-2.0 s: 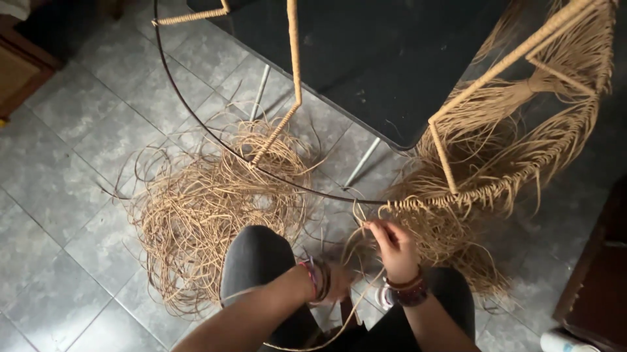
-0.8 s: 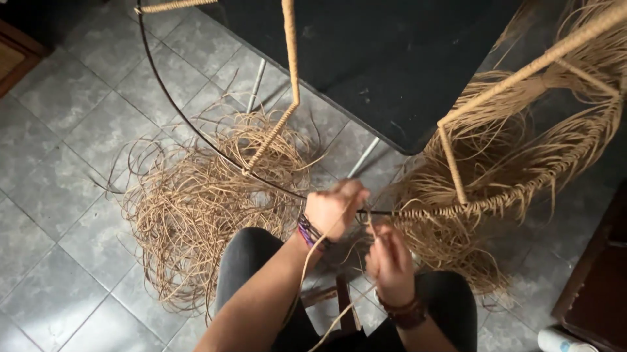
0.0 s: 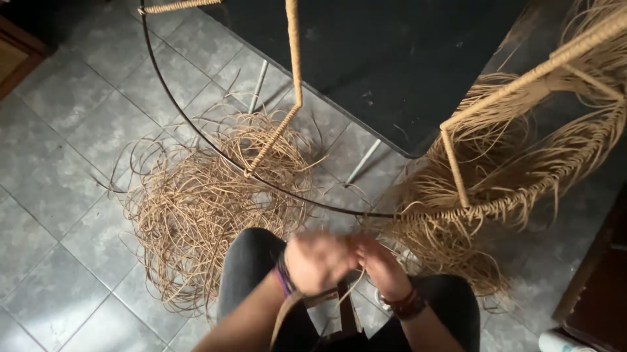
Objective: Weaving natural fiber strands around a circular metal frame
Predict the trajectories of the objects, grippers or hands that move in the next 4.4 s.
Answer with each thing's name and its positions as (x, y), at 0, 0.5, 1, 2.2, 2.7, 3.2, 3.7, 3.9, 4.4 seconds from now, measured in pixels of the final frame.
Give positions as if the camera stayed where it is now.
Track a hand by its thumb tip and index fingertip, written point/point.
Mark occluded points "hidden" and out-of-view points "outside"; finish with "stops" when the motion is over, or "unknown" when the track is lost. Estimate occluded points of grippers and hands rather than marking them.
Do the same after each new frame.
tan fiber strand: (361, 256) (367, 247) (386, 242) hidden hidden hidden hidden hidden hidden
tan fiber strand: hidden hidden hidden hidden hidden (260, 207) (252, 202) (279, 250) (234, 262)
left hand: (348, 268)/(351, 246) (378, 218)/(380, 209) (397, 251)/(394, 260) (256, 224)/(260, 215) (240, 219)/(245, 213) (237, 231)/(243, 228) (226, 215)/(272, 209) (209, 206)/(218, 202) (244, 272)/(263, 246)
right hand: (366, 245)/(351, 250) (369, 243)/(369, 265) (387, 274)/(393, 259) (296, 239)/(288, 224) (292, 200)/(297, 199) (264, 204)/(263, 205) (261, 223)/(269, 242) (325, 272)/(324, 281) (280, 266)/(274, 245)

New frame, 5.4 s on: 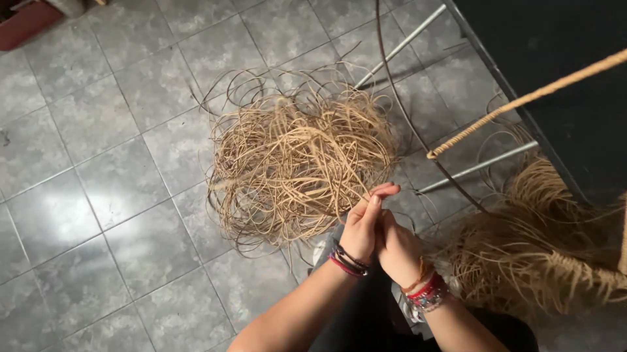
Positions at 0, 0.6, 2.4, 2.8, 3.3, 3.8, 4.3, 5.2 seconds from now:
tan fiber strand: (366, 194) (367, 213) (372, 238) (353, 194) (372, 206) (354, 187) (348, 187) (389, 234)
left hand: (377, 197)/(395, 190) (287, 166)/(300, 164) (309, 185)/(310, 184) (351, 200)/(363, 199) (338, 186)/(350, 204) (335, 177)/(329, 189) (349, 221)/(339, 214) (359, 194)/(370, 203)
right hand: (375, 225)/(380, 225) (427, 246)/(423, 263) (404, 256)/(399, 259) (357, 205)/(357, 196) (382, 207)/(382, 217) (363, 188)/(361, 200) (350, 195)/(350, 208) (406, 249)/(411, 271)

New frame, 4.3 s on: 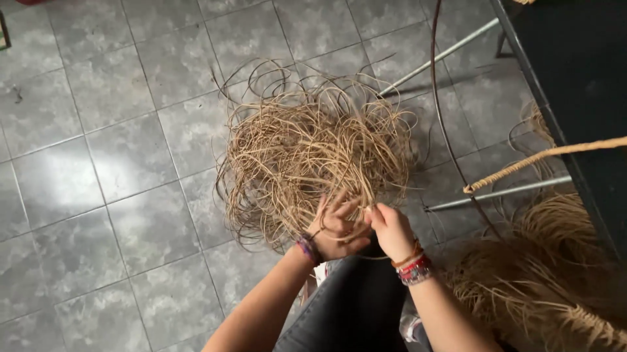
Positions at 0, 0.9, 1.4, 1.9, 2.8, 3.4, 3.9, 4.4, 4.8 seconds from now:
tan fiber strand: (368, 200) (408, 259) (462, 287) (529, 343) (483, 350) outside (498, 342) (494, 338) (435, 343)
left hand: (366, 237)/(355, 228) (382, 212)/(392, 224) (455, 275)/(458, 293) outside outside (423, 312)/(431, 300) (423, 296)/(420, 275) (413, 278)/(416, 281) outside
right hand: (369, 209)/(366, 222) (425, 277)/(426, 300) (465, 316)/(456, 309) outside outside outside outside outside outside

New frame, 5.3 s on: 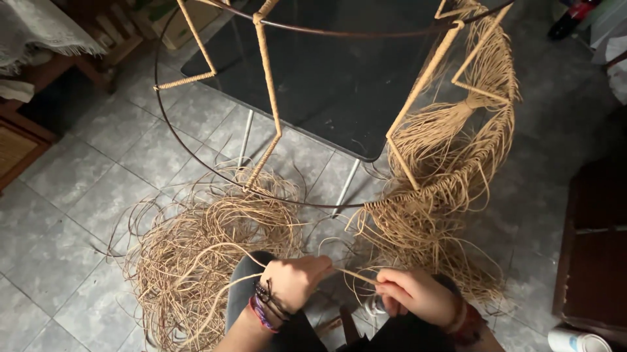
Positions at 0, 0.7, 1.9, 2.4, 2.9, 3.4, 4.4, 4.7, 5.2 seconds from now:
tan fiber strand: (353, 274) (337, 222) (330, 248) (343, 226) (343, 238) (343, 240) (341, 237) (340, 227) (334, 229)
left hand: (333, 271)/(321, 272) (323, 241)/(323, 223) (348, 223)/(345, 223) (345, 231)/(339, 225) (339, 286)/(338, 299) (364, 304)/(372, 307) (358, 309)/(373, 301) (356, 274)/(354, 273) (330, 280)/(328, 270)
right hand: (376, 288)/(387, 300) (358, 225)/(358, 218) (352, 252)/(354, 246) (352, 239)/(352, 239) (355, 235)/(353, 232) (352, 237)/(347, 232) (340, 232)/(339, 234) (347, 234)/(344, 232) (360, 233)/(351, 235)

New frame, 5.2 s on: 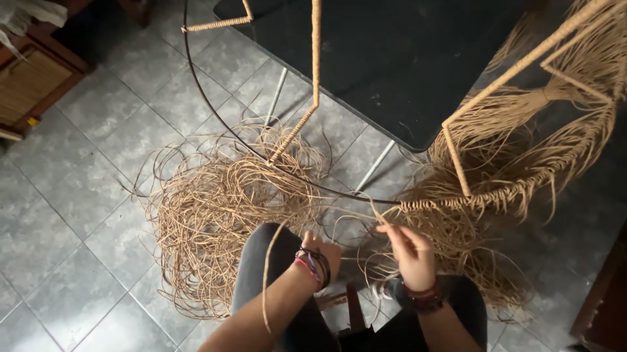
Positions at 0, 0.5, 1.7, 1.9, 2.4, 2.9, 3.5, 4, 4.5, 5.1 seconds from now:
tan fiber strand: (358, 217) (356, 214) (367, 220) (371, 224) (388, 226) (394, 219) hidden hidden hidden hidden
bunch of knotted fiber fringe: (455, 239) (455, 239) (455, 239) (455, 239) (455, 239) (455, 239) (477, 256) (536, 292) (441, 255) (452, 242)
left hand: (344, 268)/(343, 256) (373, 221)/(369, 232) (362, 215)/(359, 217) (369, 252)/(368, 249) (384, 213)/(384, 207) (424, 239)/(401, 196) (455, 231)/(452, 250) (442, 228)/(459, 236) (424, 267)/(435, 257) (293, 246)/(294, 231)
right hand: (388, 231)/(376, 230) (372, 240)/(366, 243) (375, 242)/(368, 242) (373, 239)/(361, 236) (373, 250)/(368, 260) (387, 267)/(400, 257) (504, 265)/(471, 254) (604, 267)/(618, 276) (495, 276)/(487, 267) (313, 247)/(306, 237)

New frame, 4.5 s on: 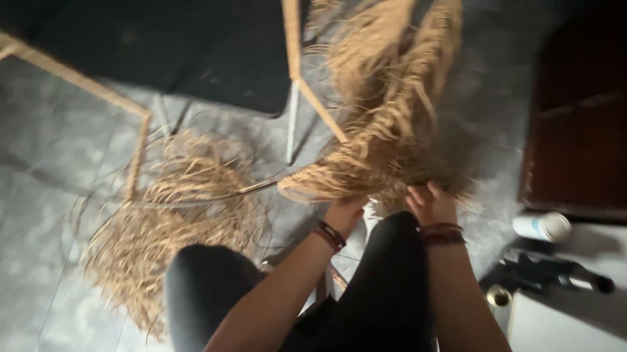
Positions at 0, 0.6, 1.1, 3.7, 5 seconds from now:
tan fiber strand: hidden hidden (172, 268) (168, 277) (222, 252)
bunch of knotted fiber fringe: (382, 188) (386, 172) stops
left hand: (367, 207)/(373, 194) (217, 256)/(213, 240) (168, 261)/(164, 263) (140, 283)/(178, 252) (165, 257)/(189, 262)
right hand: (431, 187)/(422, 181) (228, 252)/(215, 246) (169, 261)/(158, 257) (215, 279)/(211, 261) (281, 262)/(276, 263)

